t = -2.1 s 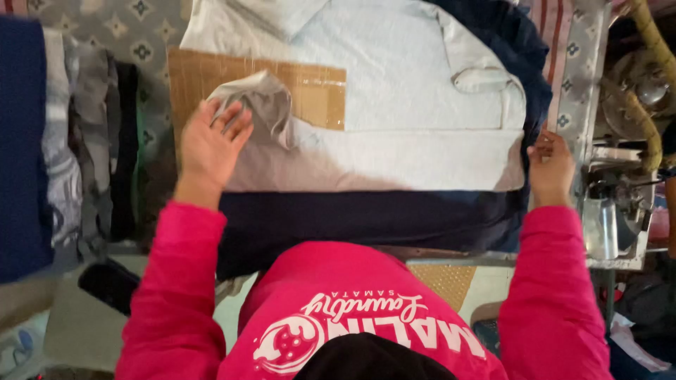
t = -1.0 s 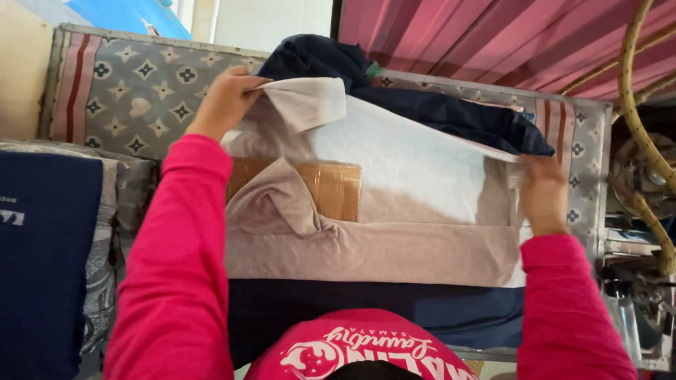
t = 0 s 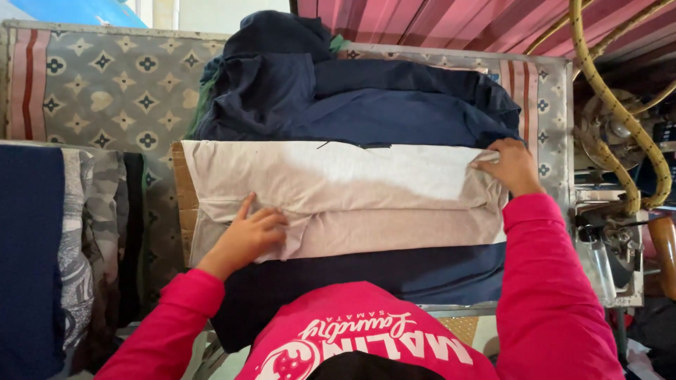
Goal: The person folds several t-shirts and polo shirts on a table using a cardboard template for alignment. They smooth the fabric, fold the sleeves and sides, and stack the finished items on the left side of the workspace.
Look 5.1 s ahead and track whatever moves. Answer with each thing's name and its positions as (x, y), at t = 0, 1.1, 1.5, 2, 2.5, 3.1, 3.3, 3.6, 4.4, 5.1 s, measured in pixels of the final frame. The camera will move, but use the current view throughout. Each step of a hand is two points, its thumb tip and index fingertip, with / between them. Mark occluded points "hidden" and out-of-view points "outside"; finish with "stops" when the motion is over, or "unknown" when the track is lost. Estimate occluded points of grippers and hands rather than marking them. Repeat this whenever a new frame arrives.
light grey bamboo-print t-shirt: (343, 198) (319, 200) (283, 182) (273, 184) (336, 224) (358, 182) (325, 209) (100, 259) outside outside
cardboard folding template: (185, 201) (185, 201) (185, 201) (164, 172) hidden hidden hidden hidden hidden hidden
left hand: (273, 242)/(279, 238) (288, 236)/(284, 209) (364, 177)/(358, 162) (204, 199)/(186, 177) (229, 243)/(228, 222) (318, 226)/(317, 222) (263, 251)/(260, 242) outside outside outside
right hand: (473, 165)/(488, 147) (456, 184)/(461, 170) (360, 205)/(364, 184) (335, 188)/(338, 174) (414, 249)/(400, 174) (401, 151)/(397, 139) (360, 169)/(361, 128) (162, 208)/(141, 141) (38, 192)/(42, 150) (106, 200)/(88, 180)

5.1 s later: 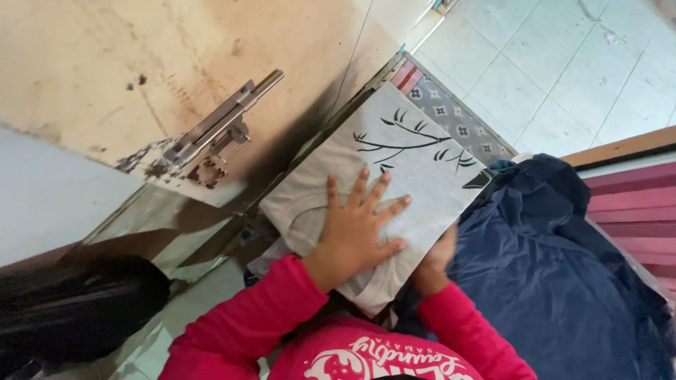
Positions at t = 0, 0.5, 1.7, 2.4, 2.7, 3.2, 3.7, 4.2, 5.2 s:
light grey bamboo-print t-shirt: (378, 190) (361, 195) (365, 178) (360, 203) stops
cardboard folding template: hidden hidden (233, 310) (629, 323) (522, 296) (484, 282) (480, 273) stops
navy Erigo t-shirt: (539, 290) (539, 290) (539, 290) (539, 290) (568, 372) (562, 344) (558, 343) (539, 343) (558, 325)
left hand: (403, 244)/(408, 196) (303, 272)/(277, 267) outside/(156, 371) (450, 334)/(439, 308) (407, 296)/(385, 280) (390, 315)/(377, 308) (401, 365)/(396, 350) (376, 341)/(381, 338) (463, 293)/(477, 260)
right hand: (454, 219)/(439, 195) (467, 167)/(467, 159) (474, 160)/(472, 160) outside (480, 326)/(488, 319) (451, 313)/(453, 292) (441, 308)/(446, 286) outside outside

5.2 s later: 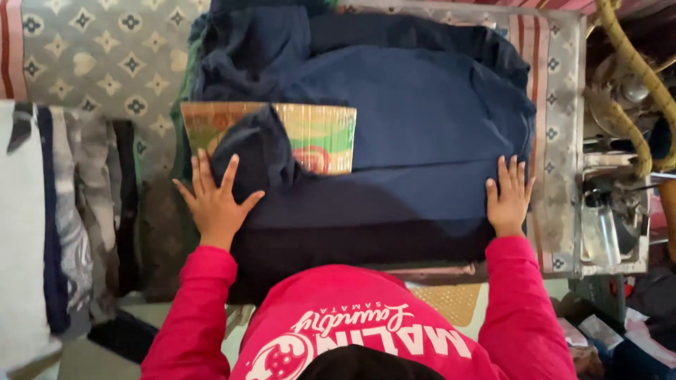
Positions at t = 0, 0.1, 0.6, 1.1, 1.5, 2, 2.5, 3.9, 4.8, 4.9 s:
navy Erigo t-shirt: (380, 142) (380, 150) (380, 150) (381, 151) (365, 173) (365, 170) (357, 184) (337, 175) (245, 170) (244, 175)
left hand: (262, 192)/(234, 156) (256, 191)/(225, 154) (253, 75)/(211, 36) outside (171, 160)/(203, 143) (223, 172)/(230, 160) (183, 136)/(177, 110) (286, 196)/(282, 161) (182, 176)/(173, 158) (160, 145)/(120, 127)
right hand: (488, 181)/(501, 159) (489, 177)/(500, 159) (488, 114)/(494, 105) (544, 82)/(534, 80) (560, 153)/(546, 148) (530, 167)/(532, 165) (507, 143)/(516, 137) (460, 172)/(473, 153) (289, 204)/(286, 180) (242, 228)/(234, 197)

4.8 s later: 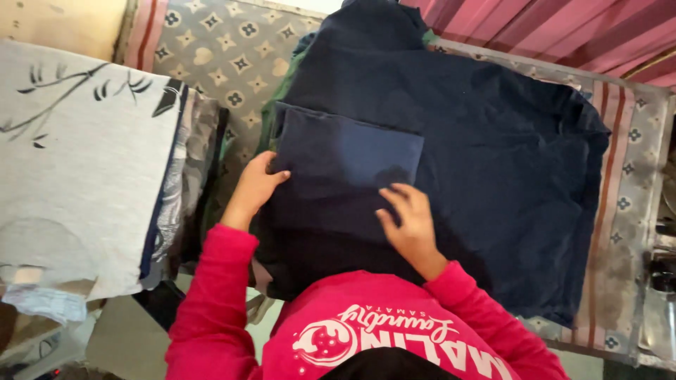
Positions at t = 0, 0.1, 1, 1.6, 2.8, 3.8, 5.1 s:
cardboard folding template: hidden hidden (512, 105) (458, 112) hidden hidden hidden
navy Erigo t-shirt: (343, 174) (345, 178) (436, 182) (422, 191) (120, 155) (129, 183) (130, 160)
left hand: (290, 169)/(284, 152) (283, 140)/(258, 119) (400, 95)/(392, 100) (375, 180)/(350, 161) outside (115, 185)/(85, 135) (251, 255)/(246, 241)
right hand: (380, 212)/(384, 189) (335, 224)/(336, 195) (518, 184)/(525, 174) (485, 158)/(486, 148) (119, 82)/(117, 80) (142, 65)/(151, 81) unknown

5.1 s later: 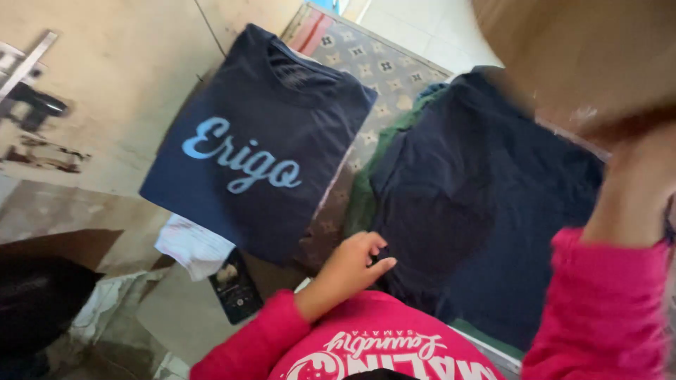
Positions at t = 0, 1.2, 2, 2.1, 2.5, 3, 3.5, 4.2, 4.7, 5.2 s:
plain dark navy shirt: (491, 216) (553, 230) (546, 229) (537, 229) (517, 218) (523, 240) (515, 208) (513, 231) (505, 236) (507, 234)
left hand: (391, 259)/(378, 245) (411, 276)/(389, 266) (409, 291)/(413, 282) (422, 277)/(429, 275) (472, 182)/(468, 172) (438, 214)/(419, 177) (477, 90)/(460, 72) (418, 181)/(422, 176) (441, 179)/(440, 162) (448, 203)/(478, 173)

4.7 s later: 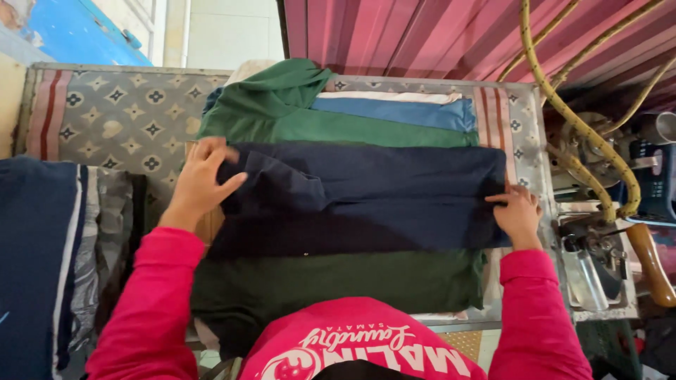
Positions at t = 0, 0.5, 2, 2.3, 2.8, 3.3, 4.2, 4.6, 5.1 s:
plain dark navy shirt: (359, 201) (361, 198) (362, 200) (358, 198) (358, 198) (358, 199) (345, 198) (344, 193) (340, 193)
left hand: (247, 187)/(240, 169) (280, 201)/(286, 161) (246, 193)/(232, 181) (251, 197)/(234, 173) (272, 224)/(242, 170) (275, 233)/(260, 184) (335, 206)/(332, 171) stops
right hand: (501, 205)/(489, 193) (453, 177)/(468, 152) (338, 218)/(340, 205) (316, 309)/(305, 306) (453, 229)/(446, 227) (500, 185)/(522, 182) (470, 193)/(489, 172) (456, 191)/(465, 167) (439, 195)/(447, 171)

